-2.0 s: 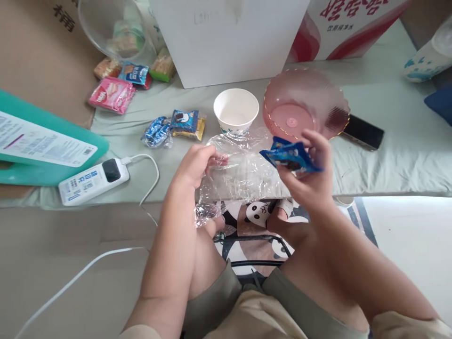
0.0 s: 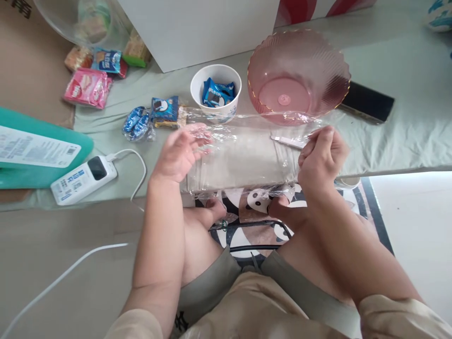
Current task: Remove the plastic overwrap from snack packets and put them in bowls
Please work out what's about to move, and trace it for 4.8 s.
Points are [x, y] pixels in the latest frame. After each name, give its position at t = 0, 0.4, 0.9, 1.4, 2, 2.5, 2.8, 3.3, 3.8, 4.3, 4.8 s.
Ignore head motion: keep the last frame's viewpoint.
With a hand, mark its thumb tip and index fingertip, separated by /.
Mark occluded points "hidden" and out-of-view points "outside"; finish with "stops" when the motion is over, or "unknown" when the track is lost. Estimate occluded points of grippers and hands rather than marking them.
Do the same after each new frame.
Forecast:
clear plastic wrap: [251, 151] [251, 147] [228, 141] [223, 138] [238, 148] [251, 145] [249, 155] [248, 156] [239, 164] [241, 157] [265, 199]
left hand: [203, 129]/[205, 131] [212, 141]/[209, 147] [190, 118]/[184, 129] [171, 124]/[177, 126] [193, 121]/[191, 127] [198, 135]/[194, 132] [194, 135]/[177, 143] [200, 146]/[199, 139] [195, 141]/[202, 142] [206, 151]/[202, 124] [232, 170]/[240, 141]
right hand: [331, 120]/[309, 142] [343, 117]/[316, 137] [257, 193]/[259, 170] [275, 185]/[269, 188] [282, 149]/[286, 150] [297, 151]/[305, 150] [315, 146]/[329, 157] [299, 164]/[301, 173] [294, 158]/[281, 161] [288, 167]/[286, 142] [277, 171]/[266, 150]

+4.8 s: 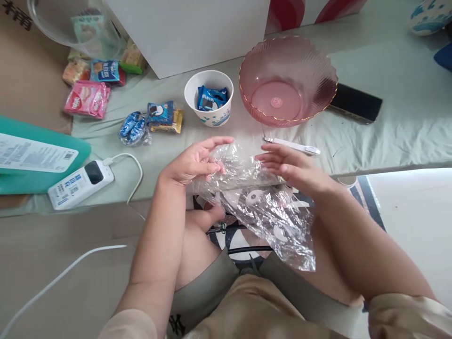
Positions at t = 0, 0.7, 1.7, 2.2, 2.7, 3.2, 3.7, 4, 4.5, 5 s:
clear plastic wrap: [258, 200] [254, 163] [249, 160] [249, 159] [246, 157] [249, 152] [260, 164] [257, 156] [253, 178] [249, 169]
left hand: [225, 172]/[233, 143] [251, 169]/[249, 158] [237, 145]/[235, 155] [231, 138]/[231, 145] [214, 132]/[222, 142] [234, 151]/[227, 152] [244, 167]/[223, 130] [237, 165]/[242, 165] [237, 149]/[229, 152] [243, 162]/[238, 157]
right hand: [268, 172]/[259, 151] [262, 154]/[266, 156] [262, 157]/[264, 159] [262, 154]/[264, 157] [262, 154]/[264, 158] [266, 148]/[269, 149] [296, 161]/[291, 153] [284, 163]/[280, 162] [272, 166]/[273, 148] [258, 164]/[256, 160]

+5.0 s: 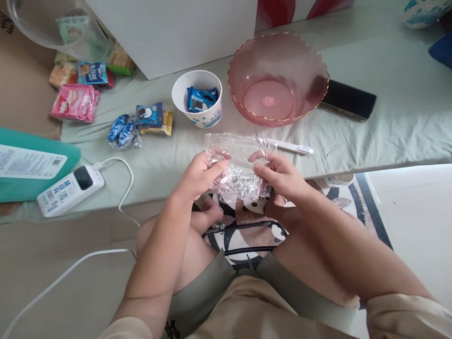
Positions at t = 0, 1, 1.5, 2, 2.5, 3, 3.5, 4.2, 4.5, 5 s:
pair of blue cookie packets: [202, 99] [202, 99] [202, 99] [202, 99] [202, 99] [202, 99] [202, 99] [274, 57] [279, 99] [278, 100]
clear plastic wrap: [240, 171] [243, 167] [244, 171] [241, 169] [243, 174] [285, 96] [262, 93] [240, 90] [240, 90] [239, 47]
left hand: [234, 165]/[229, 159] [230, 163]/[230, 160] [227, 166]/[223, 166] [226, 159]/[225, 156] [243, 176]/[247, 161] [212, 148]/[211, 151] [171, 143]/[171, 148] [164, 142]/[164, 147] [174, 139]/[173, 145] [158, 142]/[158, 148]
right hand: [249, 167]/[248, 162] [258, 161]/[258, 158] [266, 159]/[265, 167] [252, 176]/[251, 177] [248, 177]/[250, 165] [289, 111]/[298, 109] [207, 84]/[202, 81] [266, 73]/[276, 69] [274, 107]/[276, 71] [242, 60]/[241, 49]

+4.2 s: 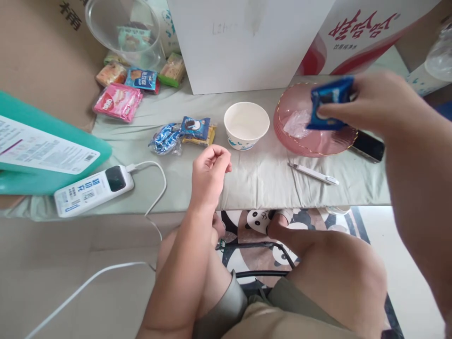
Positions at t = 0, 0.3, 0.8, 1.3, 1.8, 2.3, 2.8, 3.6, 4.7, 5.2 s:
pair of blue cookie packets: [331, 104] [312, 132] stops
clear plastic wrap: [297, 123] [297, 123] [301, 91] [237, 128] [248, 123] stops
blue and yellow snack packets: [197, 130] [197, 130] [197, 130] [197, 130] [183, 131] [270, 184] [270, 174] [269, 170] [267, 180] [265, 179]
white utility knife: [314, 174] [314, 174] [314, 174] [314, 174] [314, 174] [314, 174] [317, 173] [286, 181] [311, 172] [342, 182]
left hand: [230, 156]/[229, 161] [240, 155]/[238, 160] [225, 155]/[224, 161] [212, 152]/[210, 159] [158, 146]/[159, 164] [265, 187]/[262, 161] [276, 175]/[268, 166] [282, 178]/[265, 160] [265, 175]/[254, 172] [266, 180]/[266, 170]
right hand: [321, 114]/[335, 114] [310, 138]/[313, 110] [298, 99]/[294, 90] [238, 122]/[230, 122] [197, 140]/[184, 121] [276, 187]/[272, 176] [300, 180]/[295, 173] [292, 185]/[283, 189] [315, 175]/[311, 172] unknown

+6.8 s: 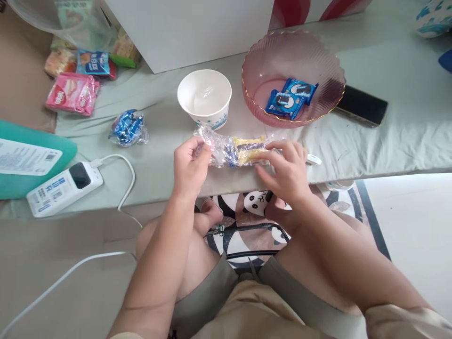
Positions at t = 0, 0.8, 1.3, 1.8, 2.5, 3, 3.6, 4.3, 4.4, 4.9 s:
blue and yellow snack packets: [244, 151] [237, 157] [236, 167] [241, 168] [265, 133] [343, 76] [274, 78] stops
clear plastic wrap: [215, 148] [211, 144] [196, 158] [197, 159] [200, 158] [200, 161] [209, 167] [221, 164] [224, 165] [227, 173]
left hand: [214, 142]/[211, 152] [194, 130]/[200, 156] [167, 127]/[177, 144] [159, 130]/[167, 145] [136, 132]/[145, 142] [139, 131]/[155, 141] [154, 128]/[164, 141] [181, 135]/[180, 141] [184, 143]/[184, 146] [185, 140]/[185, 144]
right hand: [261, 161]/[259, 156] [250, 155]/[231, 146] [247, 167]/[234, 158] [250, 177]/[247, 164] [276, 144]/[283, 136] [352, 100]/[335, 98] [252, 178]/[249, 158] [263, 159]/[264, 146] [276, 143]/[280, 135] [268, 165]/[262, 148]

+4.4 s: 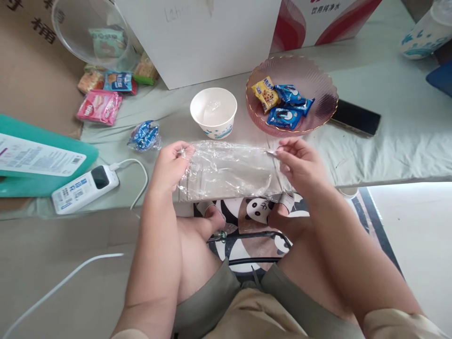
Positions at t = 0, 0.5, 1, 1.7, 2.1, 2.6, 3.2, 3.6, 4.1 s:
clear plastic wrap: [230, 169] [232, 177] [235, 168] [240, 165] [246, 164] [249, 162] [241, 169] [246, 171] [258, 176]
left hand: [193, 149]/[193, 152] [195, 147]/[195, 151] [181, 132]/[185, 150] [164, 122]/[178, 145] [201, 143]/[191, 142] [203, 148]/[201, 143] [197, 154]/[199, 146] [201, 164]/[199, 148] [224, 175]/[211, 161]
right hand: [277, 151]/[280, 143] [269, 171]/[264, 155] [308, 156]/[319, 133] [292, 161]/[285, 155] [301, 153]/[293, 150] [307, 155]/[310, 161] [290, 152]/[294, 147] [304, 165]/[314, 154] [236, 218]/[223, 207]

